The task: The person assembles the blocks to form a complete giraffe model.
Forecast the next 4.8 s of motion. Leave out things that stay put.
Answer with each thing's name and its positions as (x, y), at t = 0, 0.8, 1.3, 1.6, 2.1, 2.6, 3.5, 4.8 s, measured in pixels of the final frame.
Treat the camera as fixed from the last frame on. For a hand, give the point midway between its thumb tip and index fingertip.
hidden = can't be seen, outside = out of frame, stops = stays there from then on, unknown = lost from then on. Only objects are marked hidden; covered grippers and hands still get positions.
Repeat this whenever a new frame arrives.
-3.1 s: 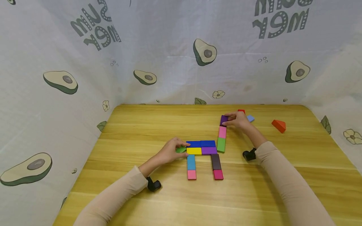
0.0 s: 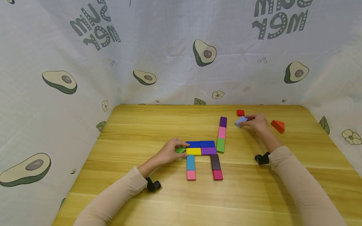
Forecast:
light blue rectangular block: (241, 121) (235, 120) (235, 117) (234, 115) (230, 114) (228, 112) (225, 112) (224, 113)
right hand: (250, 120) (245, 118) (244, 116) (242, 114) (239, 113) (236, 112) (234, 111) (239, 108)

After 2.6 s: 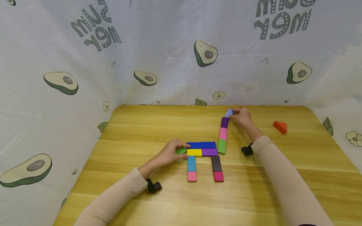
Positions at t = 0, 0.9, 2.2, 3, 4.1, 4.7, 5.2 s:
small red square block: hidden hidden hidden (242, 110) (235, 108) (231, 107) (229, 107)
right hand: (238, 113) (235, 112) (241, 109) (252, 110) (245, 108) (240, 107) (240, 106)

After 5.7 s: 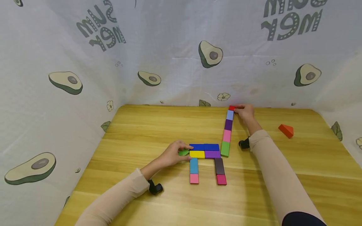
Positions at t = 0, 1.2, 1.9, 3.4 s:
right hand: (243, 108) (241, 108) (242, 108) (275, 111)

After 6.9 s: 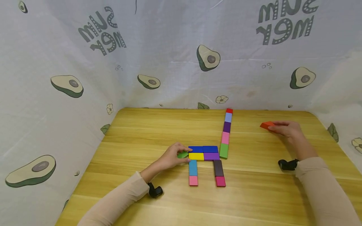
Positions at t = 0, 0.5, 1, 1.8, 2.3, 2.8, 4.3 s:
orange triangular block: hidden hidden hidden (247, 117) (243, 115) (239, 113) (239, 113)

